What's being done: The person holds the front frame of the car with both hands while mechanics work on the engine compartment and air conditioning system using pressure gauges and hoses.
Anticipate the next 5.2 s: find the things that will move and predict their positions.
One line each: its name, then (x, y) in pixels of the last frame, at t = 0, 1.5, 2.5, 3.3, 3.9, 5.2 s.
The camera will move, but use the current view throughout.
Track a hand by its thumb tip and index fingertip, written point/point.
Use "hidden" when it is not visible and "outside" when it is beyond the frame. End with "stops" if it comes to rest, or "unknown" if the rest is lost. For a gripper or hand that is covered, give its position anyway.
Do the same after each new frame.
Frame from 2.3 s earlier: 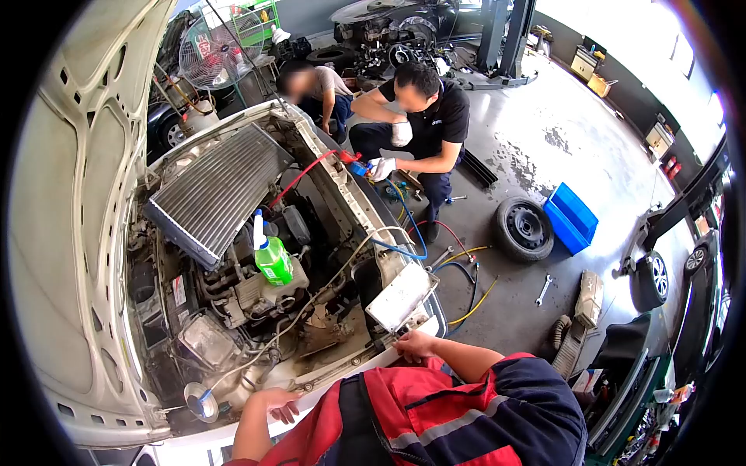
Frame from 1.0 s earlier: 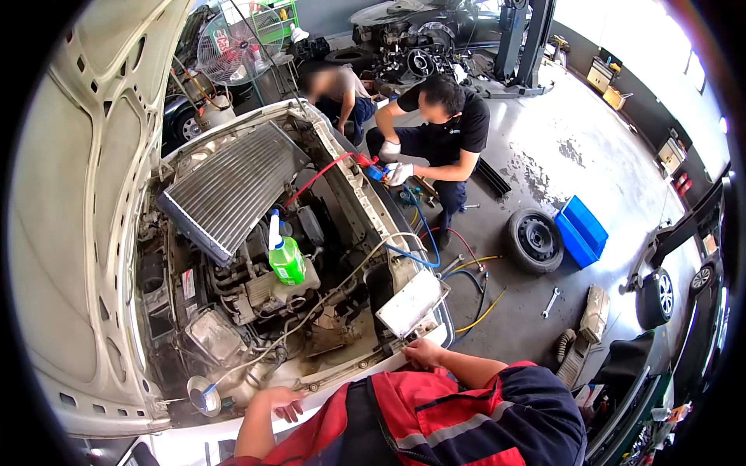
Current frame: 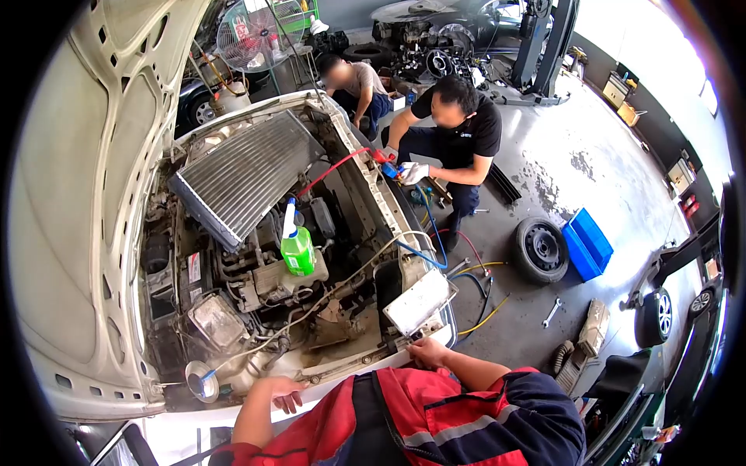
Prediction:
left hand: (307, 386)/(300, 408) (313, 388)/(302, 404) (332, 388)/(333, 386) (328, 402)/(329, 399) stops
right hand: (408, 348)/(414, 359) (442, 248)/(441, 259) (396, 363)/(404, 363) stops

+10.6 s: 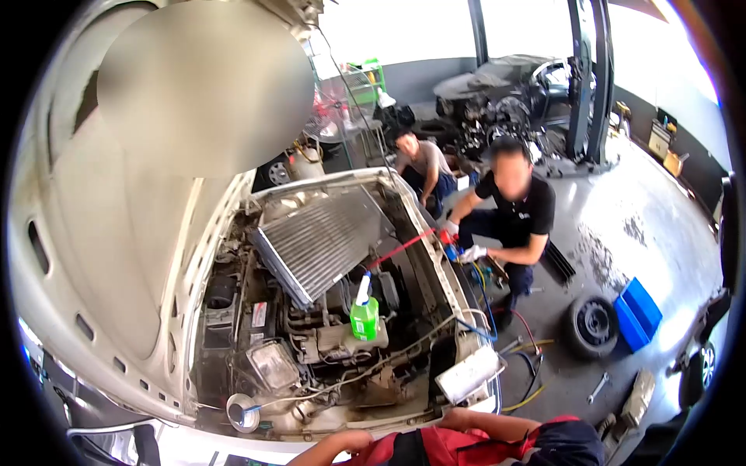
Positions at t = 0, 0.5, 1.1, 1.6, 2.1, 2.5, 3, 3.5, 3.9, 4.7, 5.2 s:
left hand: (366, 447)/(370, 450) (368, 447)/(371, 450) (370, 447)/(370, 451) (370, 449)/(368, 452) (367, 448)/(369, 451) (368, 449)/(370, 452) (367, 449)/(367, 453) (368, 448)/(370, 452) (368, 448)/(368, 453) (366, 447)/(367, 452) (378, 438)/(375, 435)
right hand: (436, 426)/(448, 429) (443, 423)/(446, 419) (439, 433)/(445, 427) (443, 427)/(449, 424) (437, 424)/(447, 429) (438, 425)/(449, 430) (439, 425)/(450, 430) (438, 425)/(448, 429) (439, 424)/(450, 429) (438, 424)/(449, 427) (424, 421)/(425, 412)

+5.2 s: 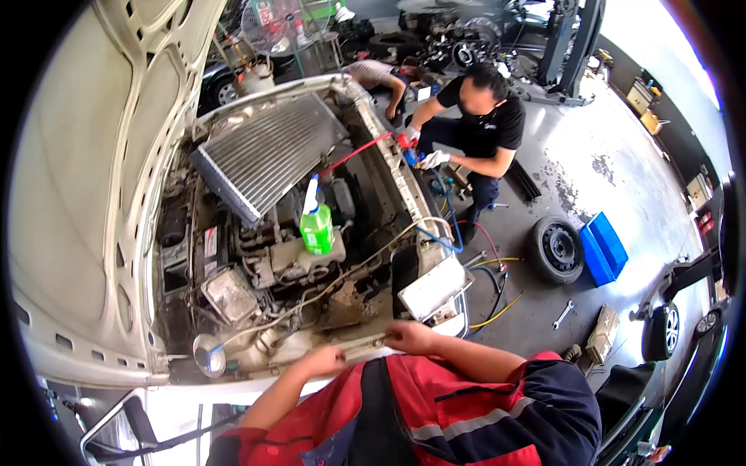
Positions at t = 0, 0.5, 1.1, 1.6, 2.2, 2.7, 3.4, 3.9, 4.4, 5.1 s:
left hand: (344, 365)/(341, 362) (376, 322)/(373, 299) (340, 370)/(337, 376) (351, 364)/(348, 368) (352, 366)/(347, 369) (354, 366)/(357, 363) (353, 377)/(355, 378) (356, 378)/(360, 377) (344, 400)/(348, 398) (338, 395)/(339, 395)
right hand: (389, 344)/(389, 333) (357, 319)/(351, 288) (404, 336)/(412, 352) (387, 337)/(395, 347) (389, 347)/(393, 347) (390, 353)/(393, 353) (412, 368)/(410, 363) (410, 366)/(411, 364) (407, 375)/(408, 374) (403, 364)/(406, 368)

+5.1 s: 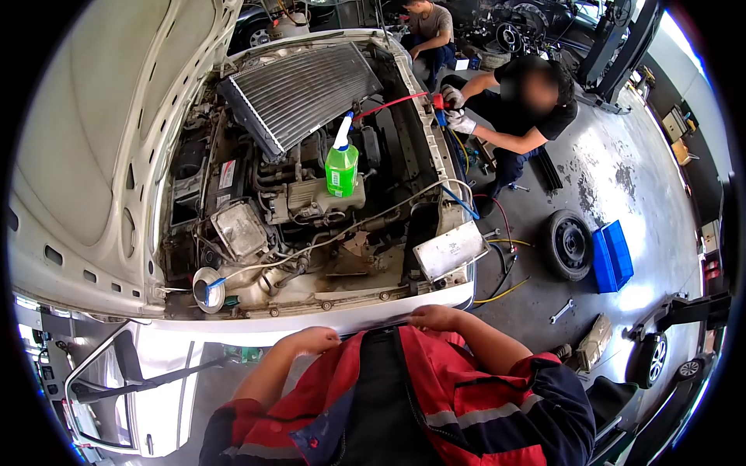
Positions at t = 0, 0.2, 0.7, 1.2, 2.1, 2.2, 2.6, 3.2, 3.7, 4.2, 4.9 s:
left hand: (336, 345)/(337, 345) (334, 327)/(326, 329) (332, 330)/(319, 332) (321, 328)/(318, 331) (321, 329)/(319, 333) (321, 328)/(319, 333) (322, 328)/(319, 332) (321, 328)/(320, 332) (321, 329)/(320, 331) (320, 253)/(321, 214) (325, 161)/(331, 66)
right hand: (408, 322)/(410, 326) (414, 305)/(423, 311) (418, 301)/(431, 317) stops

